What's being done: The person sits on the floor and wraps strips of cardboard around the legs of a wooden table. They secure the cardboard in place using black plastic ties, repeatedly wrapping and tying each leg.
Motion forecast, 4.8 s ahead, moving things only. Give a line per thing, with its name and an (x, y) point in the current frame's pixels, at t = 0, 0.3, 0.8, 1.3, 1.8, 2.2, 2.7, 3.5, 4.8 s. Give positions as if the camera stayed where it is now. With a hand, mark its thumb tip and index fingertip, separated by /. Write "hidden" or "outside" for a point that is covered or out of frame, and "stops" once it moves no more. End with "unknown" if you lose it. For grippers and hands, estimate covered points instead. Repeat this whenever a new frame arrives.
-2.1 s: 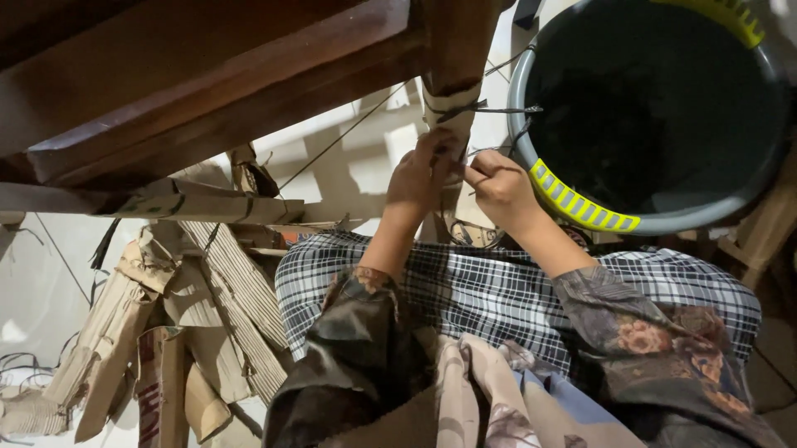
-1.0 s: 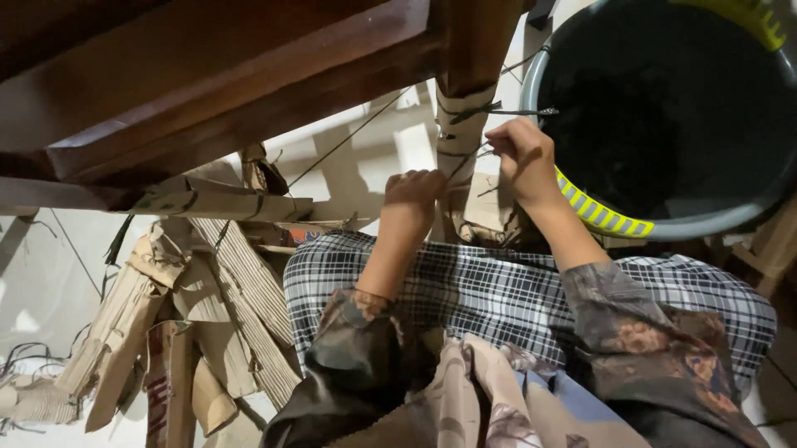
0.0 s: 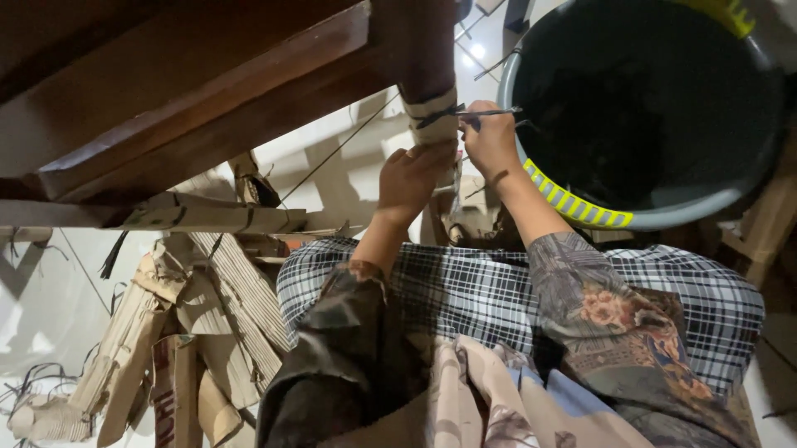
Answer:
black plastic tie: (460, 134) (463, 136) (464, 146) (460, 148) (457, 152) (456, 153) (457, 144) (450, 144) (449, 146)
left hand: (435, 165)/(452, 159) (458, 146)/(456, 143) (471, 143)/(444, 156) (455, 151)/(449, 147) (457, 156)/(448, 154) (454, 170)/(453, 135) (456, 159)/(440, 142) (437, 161)/(428, 171) (465, 239)/(443, 206)
right hand: (462, 120)/(465, 123) (462, 123)/(467, 125) (468, 142)/(468, 138) (469, 148)/(464, 142) (461, 152)/(461, 143) (455, 146)/(453, 146) (460, 145)/(453, 147) (468, 131)/(464, 131) (484, 216)/(487, 214)

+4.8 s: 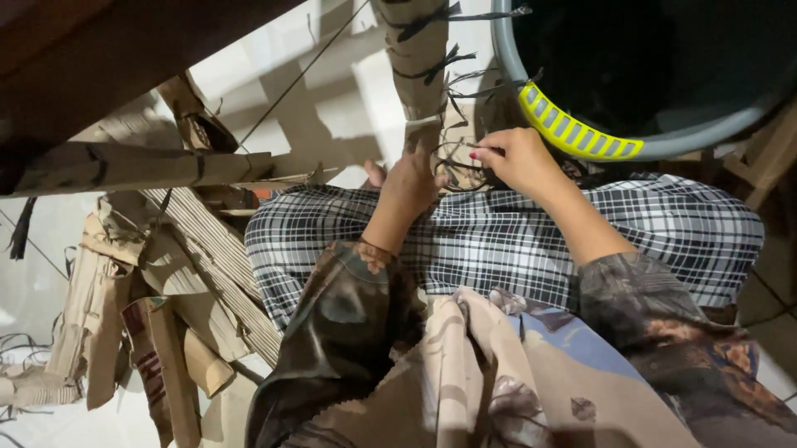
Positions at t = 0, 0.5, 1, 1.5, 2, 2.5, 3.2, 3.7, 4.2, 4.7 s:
black plastic tie: (461, 174) (461, 174) (471, 177) (454, 173) (466, 151) (460, 131) (453, 116) (444, 109) (509, 64) (469, 68)
left hand: (452, 176)/(427, 138) (409, 139)/(414, 135) (439, 191)/(436, 144) (454, 231)/(472, 223) (474, 161)/(466, 151) (436, 127)/(435, 123) (408, 119)/(412, 111) (383, 133)/(372, 94) (369, 135)/(364, 108) (385, 126)/(375, 104)
right hand: (474, 149)/(477, 147) (503, 104)/(496, 116) (540, 110)/(547, 125) (488, 178)/(483, 175) (478, 163)/(472, 159) (491, 139)/(483, 140) (486, 106)/(481, 103) (507, 99)/(495, 93) (541, 84)/(537, 79) (489, 76)/(484, 70)

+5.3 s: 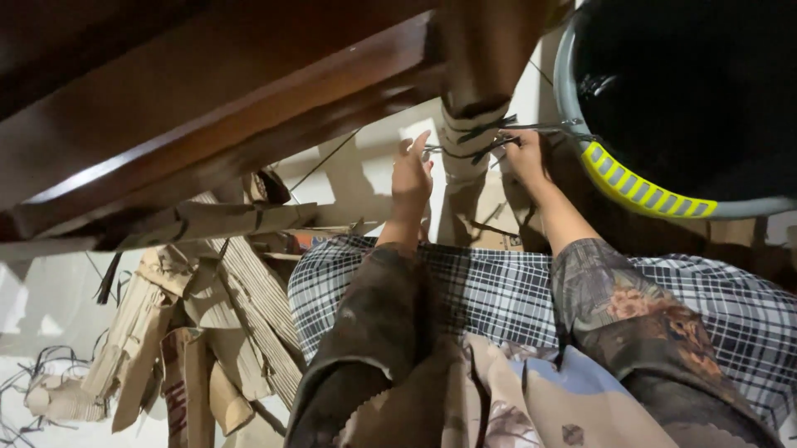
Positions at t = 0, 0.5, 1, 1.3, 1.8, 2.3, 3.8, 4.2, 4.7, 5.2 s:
black plastic tie: (441, 149) (432, 167) (456, 184) (461, 185) (465, 179) (474, 173) (465, 176) (460, 174) stops
left hand: (429, 156)/(427, 134) (422, 168)/(421, 167) (436, 196)/(434, 198) (438, 201)/(443, 200) (459, 222)/(454, 207) (466, 193)/(469, 171) (460, 174)/(461, 174) (452, 173)/(441, 166) (461, 180)/(459, 181) (445, 167)/(452, 180)
right hand: (504, 140)/(496, 131) (501, 133)/(492, 127) (481, 164)/(478, 157) (466, 179)/(476, 167) (476, 172)/(480, 167) (482, 183)/(478, 181) (475, 178)/(472, 180) (468, 179)/(469, 189) (479, 189)/(476, 186) (482, 173)/(481, 175)

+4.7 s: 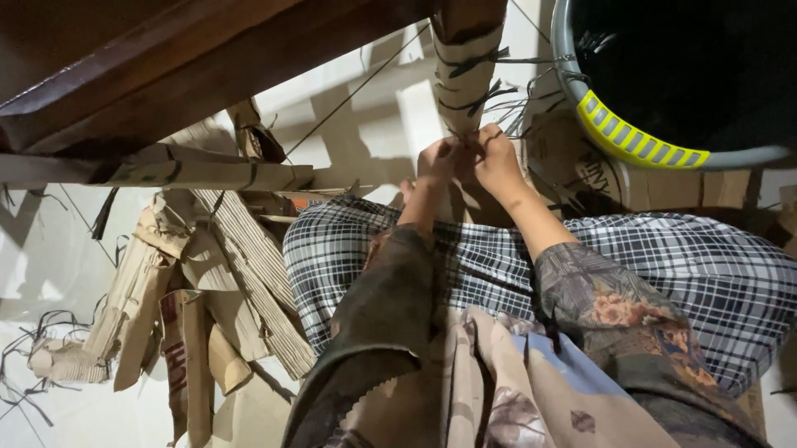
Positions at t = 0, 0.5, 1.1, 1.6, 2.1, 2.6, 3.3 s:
left hand: (466, 144)/(463, 147) (449, 131)/(456, 145) (464, 134)/(460, 140) (469, 128)/(466, 136) (471, 136)/(470, 140) (477, 137)/(472, 148) (473, 145)/(470, 147)
right hand: (483, 155)/(480, 152) (487, 138)/(486, 139) (487, 124)/(487, 119) (486, 124)/(489, 118) (478, 156)/(476, 138) (470, 155)/(471, 147) (486, 143)/(483, 141)

